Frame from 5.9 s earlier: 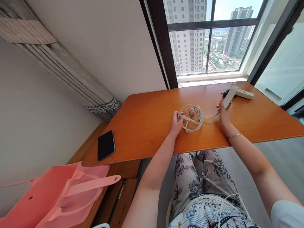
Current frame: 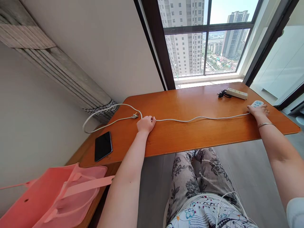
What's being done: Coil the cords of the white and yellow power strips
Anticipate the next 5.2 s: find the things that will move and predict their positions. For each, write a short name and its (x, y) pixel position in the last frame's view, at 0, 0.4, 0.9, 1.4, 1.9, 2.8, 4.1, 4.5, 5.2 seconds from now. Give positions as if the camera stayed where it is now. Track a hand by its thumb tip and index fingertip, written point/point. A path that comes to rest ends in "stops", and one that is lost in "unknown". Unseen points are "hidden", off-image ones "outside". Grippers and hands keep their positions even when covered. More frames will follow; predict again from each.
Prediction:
yellow power strip with black cord: (237, 94) (237, 94) (237, 94) (234, 97) (220, 103) (201, 107) (198, 108) (198, 108) (196, 109)
left hand: (154, 117)/(153, 121) (156, 119)/(157, 118) (186, 120)/(186, 118) (185, 120)/(186, 119) (184, 115)/(184, 113) (190, 118)/(189, 114) (189, 119)/(188, 117) (188, 118)/(185, 115) (182, 110)/(184, 109)

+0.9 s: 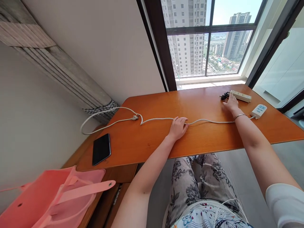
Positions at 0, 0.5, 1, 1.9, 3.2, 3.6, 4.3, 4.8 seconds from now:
yellow power strip with black cord: (241, 96) (238, 100) (223, 106) (204, 110) (201, 111) (200, 111) (198, 112) (205, 105)
left hand: (187, 123)/(188, 120) (187, 123)/(188, 121) (185, 118)/(186, 115) (192, 121)/(191, 117) (190, 122)/(190, 119) (190, 121)/(187, 118) (183, 112)/(185, 111) (165, 109)/(168, 109)
right hand: (223, 102)/(229, 94) (218, 104)/(225, 102) (205, 111)/(210, 109) (195, 121)/(193, 117) (196, 124)/(194, 121) (195, 124)/(191, 120) (201, 115)/(195, 107) (207, 110)/(207, 101)

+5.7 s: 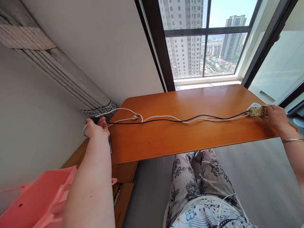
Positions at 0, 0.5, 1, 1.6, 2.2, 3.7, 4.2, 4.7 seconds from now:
white power strip with white cord: (254, 107) (254, 107) (254, 107) (254, 108) (254, 109) hidden (200, 113) (185, 114)
yellow power strip with black cord: (258, 111) (259, 116) (258, 117) (263, 115) (263, 117) hidden (209, 126) (191, 126)
right hand: (261, 114)/(261, 106) (267, 118)/(259, 111) (258, 114)/(253, 109) (192, 123)/(190, 117) (198, 90)/(204, 95) unknown

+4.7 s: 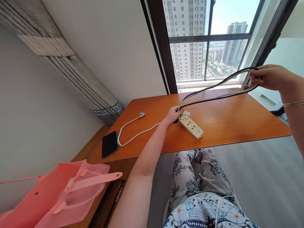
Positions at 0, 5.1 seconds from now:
white power strip with white cord: (186, 114) (218, 129)
yellow power strip with black cord: (191, 126) (201, 148)

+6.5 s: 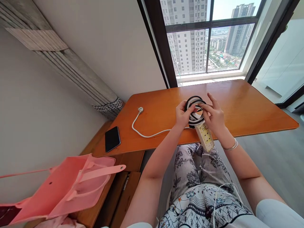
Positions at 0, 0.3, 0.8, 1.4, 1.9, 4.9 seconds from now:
yellow power strip with black cord: (205, 136) (203, 136) (206, 137) (216, 135) (206, 133) hidden
left hand: (196, 104)/(193, 106) (195, 100)/(192, 107) (200, 100)/(201, 97) (208, 111)/(205, 100) (205, 117)/(204, 95) unknown
right hand: (203, 109)/(198, 106) (198, 109)/(198, 107) (202, 108)/(199, 106) (202, 95)/(200, 96) (202, 83)/(199, 82) (191, 86)/(187, 91)

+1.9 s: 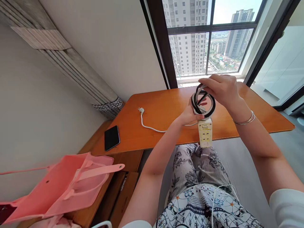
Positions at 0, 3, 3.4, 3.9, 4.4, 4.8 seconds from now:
white power strip with white cord: hidden (207, 142) (200, 136) (193, 124) (197, 124) (196, 123)
yellow power strip with black cord: (205, 133) hidden (190, 141) (182, 129) (186, 130) (188, 128)
right hand: (202, 84)/(199, 84) (191, 87)/(187, 92) (220, 60)/(211, 66) (205, 106)/(203, 108) (193, 113)/(196, 120) (196, 113)/(194, 121)

